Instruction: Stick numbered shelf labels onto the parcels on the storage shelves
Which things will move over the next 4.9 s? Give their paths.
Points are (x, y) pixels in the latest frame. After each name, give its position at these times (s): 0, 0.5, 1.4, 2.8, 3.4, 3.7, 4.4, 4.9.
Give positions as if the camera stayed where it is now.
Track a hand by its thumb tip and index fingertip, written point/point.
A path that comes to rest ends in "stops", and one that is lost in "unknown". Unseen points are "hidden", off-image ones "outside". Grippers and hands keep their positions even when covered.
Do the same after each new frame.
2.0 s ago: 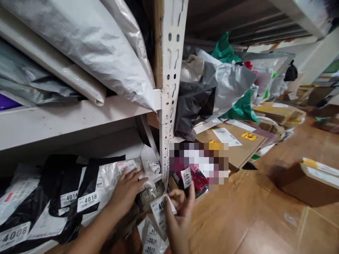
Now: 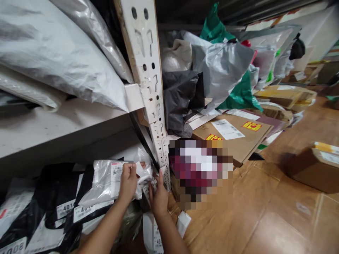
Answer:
strip of numbered labels: (152, 226) (154, 228) (152, 234) outside (145, 226) (146, 210) (143, 204) (143, 203)
spare 4019 label: hidden hidden hidden (140, 192) (120, 165) (137, 155) (127, 158) (129, 160)
left hand: (135, 162)/(135, 166) (97, 193)/(101, 191) (103, 216)/(99, 194) (156, 222)/(142, 192) (139, 182)/(125, 166) (148, 173)/(135, 155) (140, 181)/(124, 157) (142, 177)/(126, 157)
right hand: (151, 183)/(161, 168) (149, 184)/(160, 169) (153, 193)/(156, 182) (164, 226)/(168, 217) (169, 178)/(168, 177) (160, 175)/(159, 176) (147, 177)/(148, 175) (148, 171)/(150, 169)

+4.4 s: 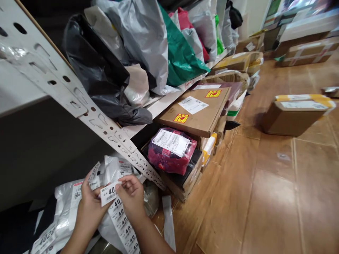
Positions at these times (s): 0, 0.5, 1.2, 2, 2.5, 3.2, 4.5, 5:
strip of numbered labels: (121, 219) (121, 218) (125, 229) (120, 225) outside outside outside outside
clear plastic parcel with white waybill: (68, 208) (68, 208) (68, 208) (68, 208) (68, 208) (70, 206) (81, 204) (81, 204)
small white parcel: (118, 169) (118, 169) (118, 169) (118, 169) (114, 173) (102, 181) (117, 176) (114, 175)
spare 4019 label: (94, 171) (95, 173) (98, 176) (99, 173) (98, 194) (97, 241) (68, 245) hidden
left hand: (115, 192)/(91, 172) (117, 187)/(93, 171) (117, 188)/(96, 172) (117, 187)/(96, 171) (110, 250)/(87, 234) outside (75, 246)/(73, 240) (83, 251)/(69, 242)
right hand: (115, 185)/(119, 183) (121, 178)/(123, 174) (121, 178)/(123, 174) (119, 186)/(114, 180) (115, 192)/(118, 177) (78, 227)/(70, 209) (113, 187)/(120, 171) (104, 200)/(112, 175)

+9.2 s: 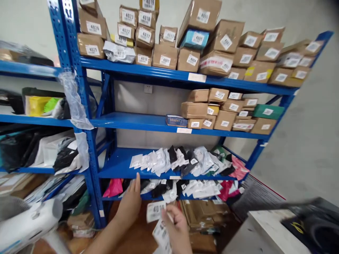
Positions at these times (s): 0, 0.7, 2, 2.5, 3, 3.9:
strip of numbered labels: (160, 229) (155, 177) (174, 143) (184, 128) (193, 122) (181, 125)
spare 4019 label: hidden hidden (161, 140) (168, 125) (177, 118) (165, 126)
4018 box label: hidden hidden (182, 127) (197, 111) stops
4019 box label: hidden hidden (176, 138) (185, 124) (194, 113) (204, 96)
4020 box label: hidden hidden (174, 147) (183, 131) (193, 120) (182, 121)
left hand: (134, 195)/(142, 177) (154, 167)/(157, 163) (178, 137)/(174, 141) (186, 120)/(185, 122) (198, 112)/(195, 114) (181, 119)/(182, 125)
right hand: (160, 207)/(159, 213) (162, 158)/(166, 156) (186, 125)/(187, 124) (204, 107)/(206, 109) (199, 110)/(198, 111) (186, 115)/(185, 117)

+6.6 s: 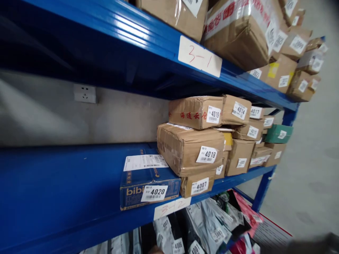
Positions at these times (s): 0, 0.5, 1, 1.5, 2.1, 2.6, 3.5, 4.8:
small black plastic parcel: hidden (146, 239) (146, 239) (146, 239) (142, 240) (143, 239) (132, 235) (133, 242)

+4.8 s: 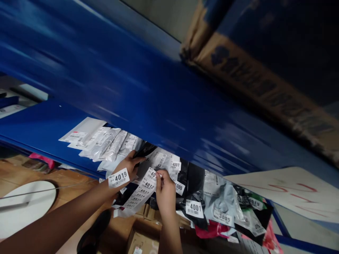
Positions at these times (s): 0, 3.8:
strip of numbered labels: (140, 194) (134, 209)
spare 4019 label: (119, 178) (105, 204)
small black plastic parcel: (144, 151) (152, 156)
left hand: (134, 166)/(143, 162) (142, 188)/(140, 187)
right hand: (157, 174)/(155, 176) (154, 162)/(152, 160)

